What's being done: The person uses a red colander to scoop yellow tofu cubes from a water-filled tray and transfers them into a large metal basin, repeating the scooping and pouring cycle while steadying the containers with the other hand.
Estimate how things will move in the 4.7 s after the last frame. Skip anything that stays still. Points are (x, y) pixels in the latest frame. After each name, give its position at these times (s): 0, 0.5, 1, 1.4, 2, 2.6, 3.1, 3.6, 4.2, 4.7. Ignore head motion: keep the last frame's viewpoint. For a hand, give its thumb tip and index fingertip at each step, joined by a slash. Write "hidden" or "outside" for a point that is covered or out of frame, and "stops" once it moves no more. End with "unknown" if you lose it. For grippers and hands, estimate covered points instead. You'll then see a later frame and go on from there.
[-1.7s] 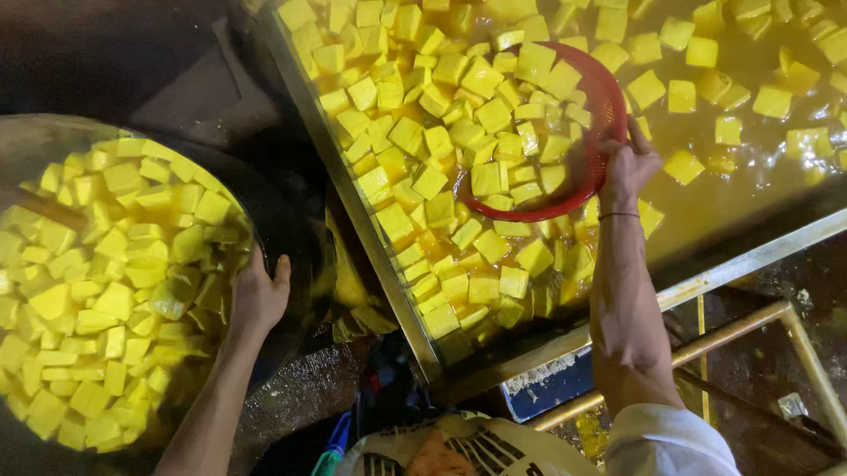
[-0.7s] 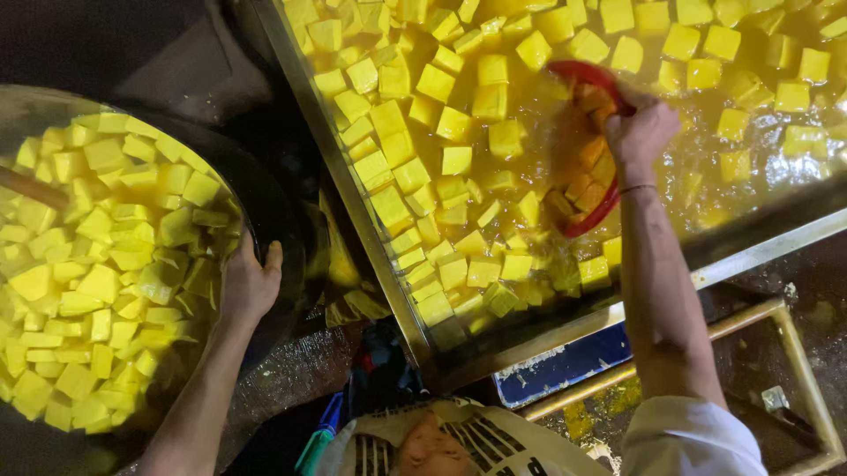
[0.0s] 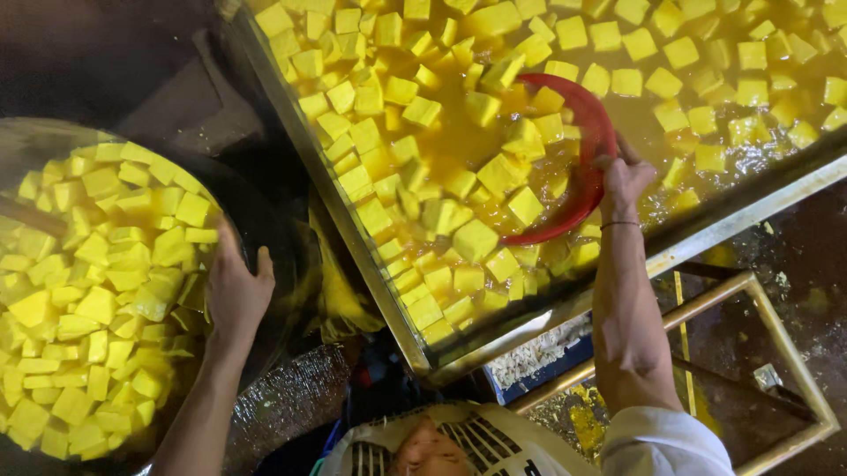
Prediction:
red plastic colander: (556, 159) (532, 152) (545, 150) (280, 167) (144, 208) (47, 230) (497, 206) (507, 290) (522, 270) (531, 307)
left hand: (264, 249)/(223, 223) (474, 184)/(449, 171) (480, 197)/(473, 193) (208, 320)/(231, 293) (183, 308)/(205, 304) (216, 278)/(201, 280) (187, 369)/(159, 326) (116, 326)/(71, 317) (126, 341)/(80, 340) (265, 315)/(232, 286)
right hand: (600, 153)/(615, 121) (598, 172)/(621, 140) (637, 168)/(652, 119) (454, 133)/(436, 35) (168, 152)/(97, 66) outside (546, 325)/(568, 268) (529, 379)/(552, 336) (551, 363)/(557, 319) (521, 386)/(523, 347)

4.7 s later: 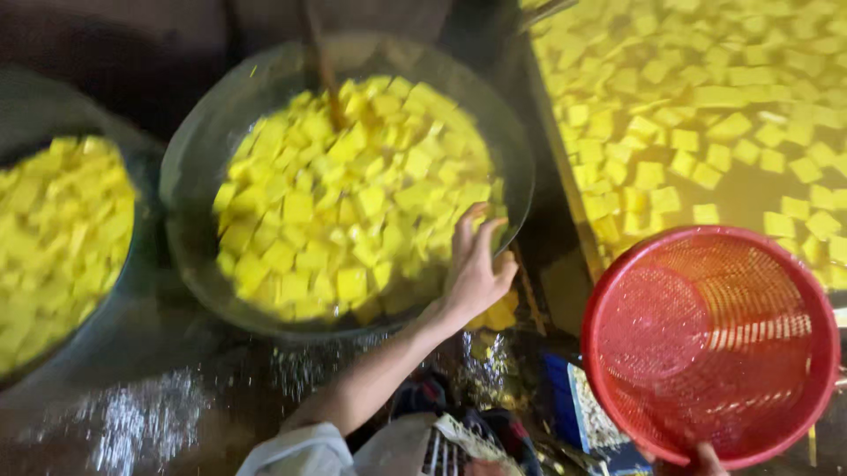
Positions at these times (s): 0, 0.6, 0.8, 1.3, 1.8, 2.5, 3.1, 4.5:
red plastic colander: (711, 346) outside outside (843, 150) (827, 225) (746, 245) (720, 213) (726, 200)
left hand: (505, 255)/(498, 218) (510, 205)/(507, 154) (481, 202)/(492, 162) (490, 200)/(489, 163) (520, 211)/(518, 177) (523, 224)/(517, 189) (488, 219)/(487, 194) (483, 213)/(482, 192)
right hand: (691, 420)/(682, 389) outside outside (827, 183)/outside (769, 231)/outside (762, 220)/(768, 237) (760, 196)/(774, 171) (794, 176)/(792, 148)

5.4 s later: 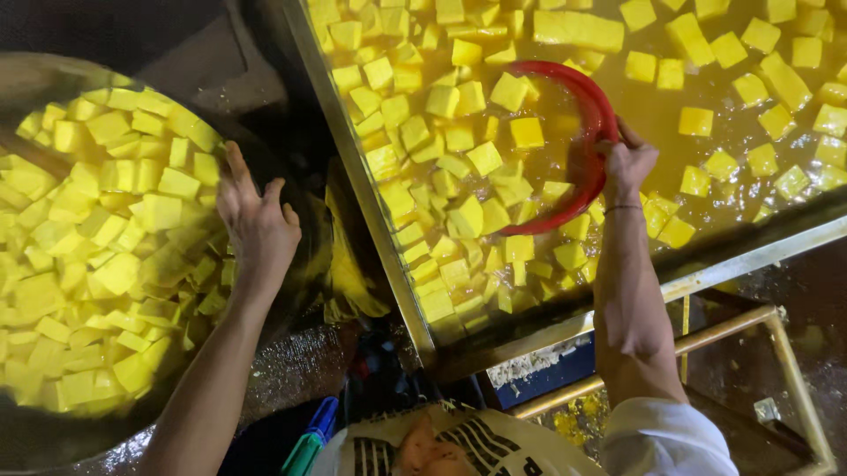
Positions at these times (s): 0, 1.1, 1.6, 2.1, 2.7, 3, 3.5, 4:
red plastic colander: (556, 148) (578, 133) (213, 197) outside outside outside hidden hidden
left hand: (287, 212)/(281, 185) (513, 176)/(496, 172) (210, 268)/(237, 231) outside outside outside outside outside
right hand: (600, 136)/(610, 104) (668, 147)/(673, 117) unknown

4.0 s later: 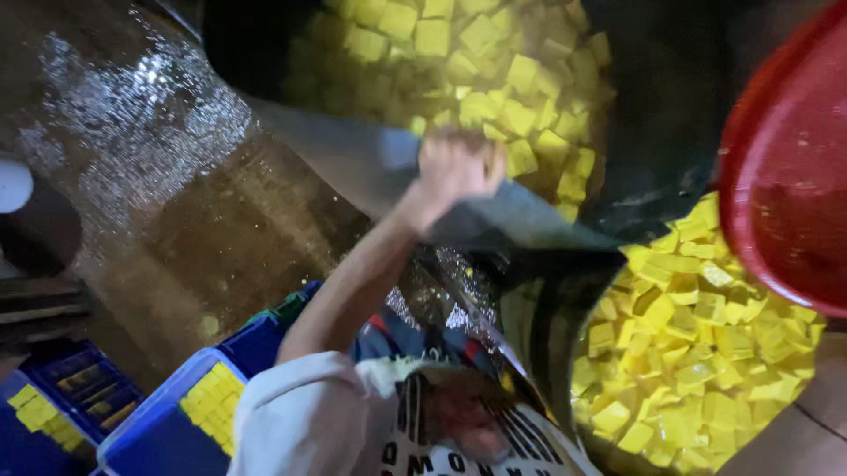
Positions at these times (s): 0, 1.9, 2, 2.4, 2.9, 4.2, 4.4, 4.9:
left hand: (498, 154)/(479, 163) (712, 431)/(751, 407) (709, 432)/(749, 408) (718, 421)/(748, 399) (714, 411)/(745, 386) (745, 474)/(794, 465) (740, 463)/(784, 453) (737, 448)/(778, 443)

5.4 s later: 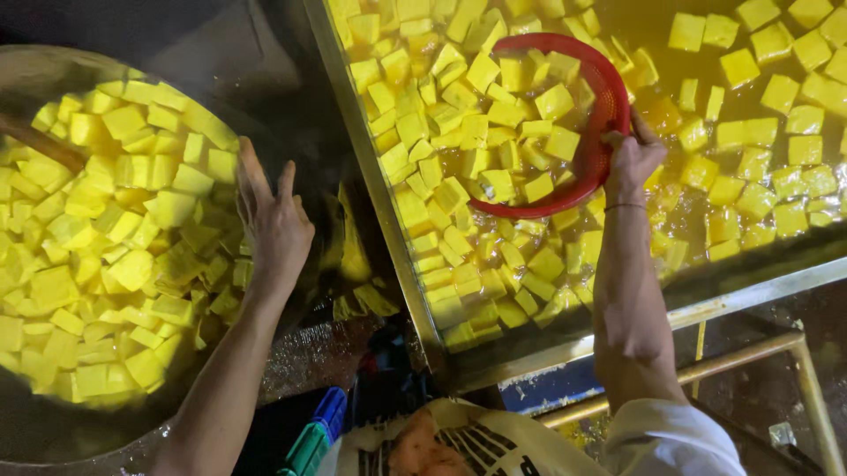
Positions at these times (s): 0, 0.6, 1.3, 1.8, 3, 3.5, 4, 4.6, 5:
red plastic colander: (549, 127) (598, 132) (573, 151) (551, 141) (472, 134) outside outside outside outside
left hand: (298, 201)/(291, 166) (298, 200)/(292, 169) (300, 199)/(294, 171) (307, 185)/(291, 150) (353, 292)/(342, 247) outside outside outside outside
right hand: (609, 128)/(627, 92) (681, 98)/(682, 62) (610, 122)/(618, 94) (623, 145)/(637, 110) (691, 102)/(702, 2) outside outside outside outside

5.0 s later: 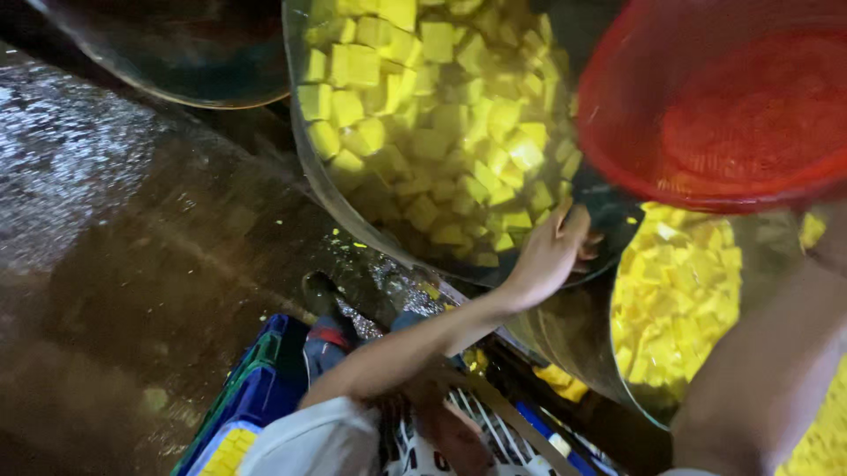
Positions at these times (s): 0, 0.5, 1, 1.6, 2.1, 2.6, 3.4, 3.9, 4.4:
red plastic colander: (721, 93) (704, 110) (692, 140) (759, 365) outside outside outside (742, 474) (718, 447)
left hand: (573, 216)/(580, 220) (524, 172)/(515, 180) (475, 140)/(460, 153) (507, 251)/(500, 246) (671, 378)/(691, 341) (637, 317)/(660, 289) (655, 332)/(663, 303) (704, 366)/(712, 333) (686, 353)/(699, 324)
right hand: (777, 139)/(785, 101) (746, 183)/(752, 153) (754, 204)/(759, 173) (781, 424)/(806, 405) outside outside (738, 465)/outside (727, 445)/outside (730, 449)/(722, 452)

